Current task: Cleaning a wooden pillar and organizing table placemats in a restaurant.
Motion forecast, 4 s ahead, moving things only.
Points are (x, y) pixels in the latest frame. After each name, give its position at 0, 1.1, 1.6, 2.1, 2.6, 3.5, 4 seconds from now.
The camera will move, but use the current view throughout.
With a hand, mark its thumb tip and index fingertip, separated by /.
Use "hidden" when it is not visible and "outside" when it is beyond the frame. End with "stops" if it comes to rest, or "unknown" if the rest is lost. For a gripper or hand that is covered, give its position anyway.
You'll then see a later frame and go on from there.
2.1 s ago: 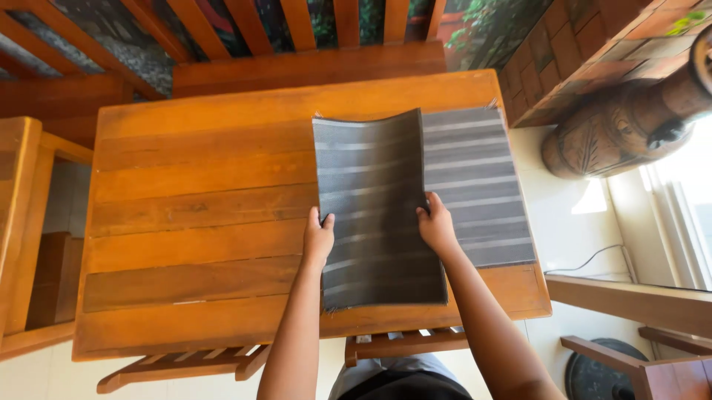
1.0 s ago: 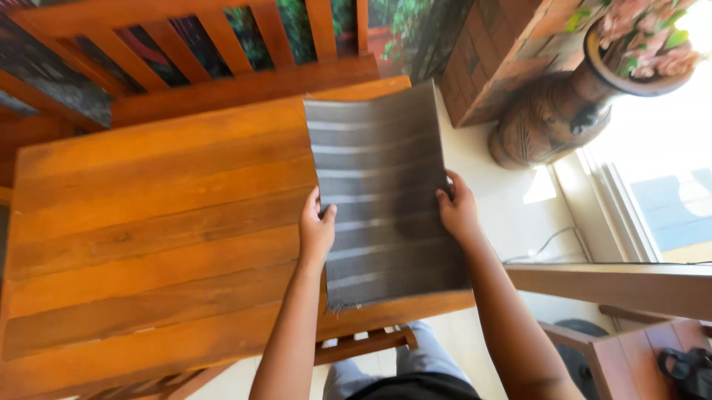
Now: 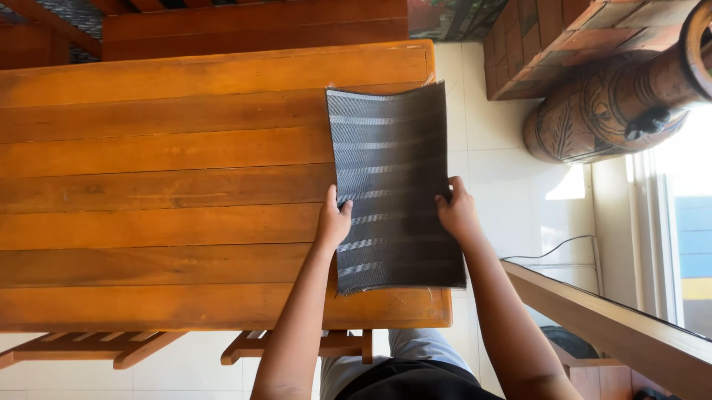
stack of gray striped placemats: (393, 191) outside outside outside outside outside outside
left hand: (350, 199)/(335, 185) outside outside outside outside outside outside
right hand: (439, 196)/(449, 182) (97, 349)/(80, 325) outside outside outside outside outside

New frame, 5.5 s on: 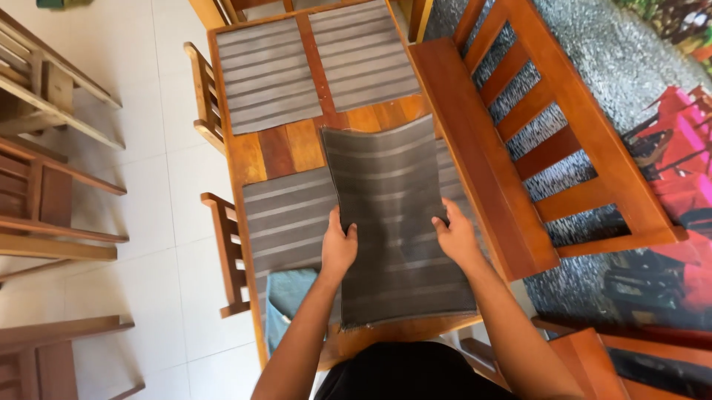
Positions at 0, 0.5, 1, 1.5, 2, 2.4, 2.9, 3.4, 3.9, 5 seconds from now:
stack of gray striped placemats: (396, 224) (431, 197) (422, 207) (433, 207) (428, 202) (368, 224) (304, 235) (307, 232) (304, 226) (305, 148)
left hand: (353, 223)/(339, 203) (392, 203)/(374, 190) (397, 222)/(367, 213) (403, 220)/(382, 210) (388, 206)/(373, 194) (323, 233)/(308, 220) (259, 243)/(245, 230) (267, 243)/(248, 239) (268, 224)/(253, 223) (242, 169)/(245, 159)
right hand: (433, 217)/(437, 198) (473, 193)/(477, 173) (461, 209)/(476, 190) (472, 206)/(483, 194) (463, 197)/(462, 183) (407, 219)/(406, 204) (344, 231)/(347, 213) (349, 230)/(362, 212) (335, 221)/(343, 214) (361, 161)/(361, 151)

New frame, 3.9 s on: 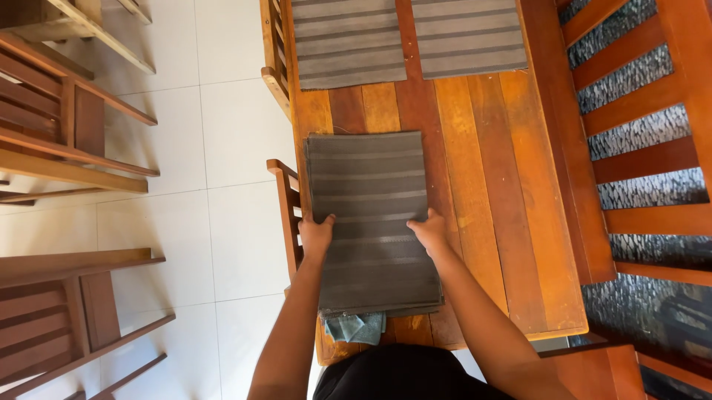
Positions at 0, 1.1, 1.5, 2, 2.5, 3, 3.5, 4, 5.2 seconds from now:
stack of gray striped placemats: (372, 222) (424, 164) (438, 163) (464, 148) (437, 215) (479, 275) (500, 292) (495, 303) (458, 315)
blue cleaning cloth: (355, 327) (355, 327) (355, 327) (355, 327) (355, 327) (355, 327) (355, 327) (355, 327) (383, 327)
left hand: (333, 216)/(314, 210) (337, 175)/(340, 159) (343, 166)/(347, 163) (346, 164)/(342, 140) (363, 177)/(367, 171) (434, 223)/(431, 217) (451, 241)/(450, 219) (411, 296)/(405, 260) (377, 343)/(375, 339)
right hand: (408, 222)/(416, 213) (483, 181)/(486, 167) (508, 176)/(512, 159) (542, 176)/(555, 151) (497, 242)/(509, 225) (515, 293)/(526, 291) (520, 305)/(530, 302) (477, 328)/(490, 318) (382, 351)/(390, 339)

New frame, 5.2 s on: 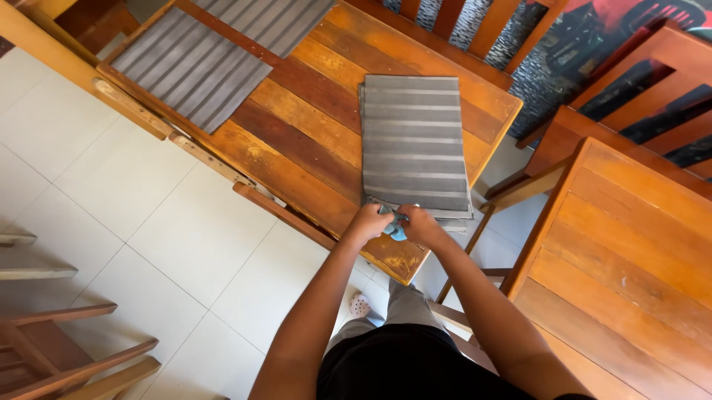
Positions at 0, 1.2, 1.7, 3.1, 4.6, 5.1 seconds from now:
stack of gray striped placemats: (414, 147) (414, 147) (421, 147) (282, 154) (90, 32) outside
blue cleaning cloth: (393, 222) (316, 181) stops
left hand: (391, 215)/(389, 219) (385, 163)/(370, 148) (380, 156)/(360, 152) (245, 174)/(234, 154) (59, 34)/(60, 18) outside
right hand: (401, 222)/(399, 211) (444, 159)/(452, 144) (454, 165)/(471, 156) (328, 146)/(330, 134) (147, 31)/(154, 23) outside

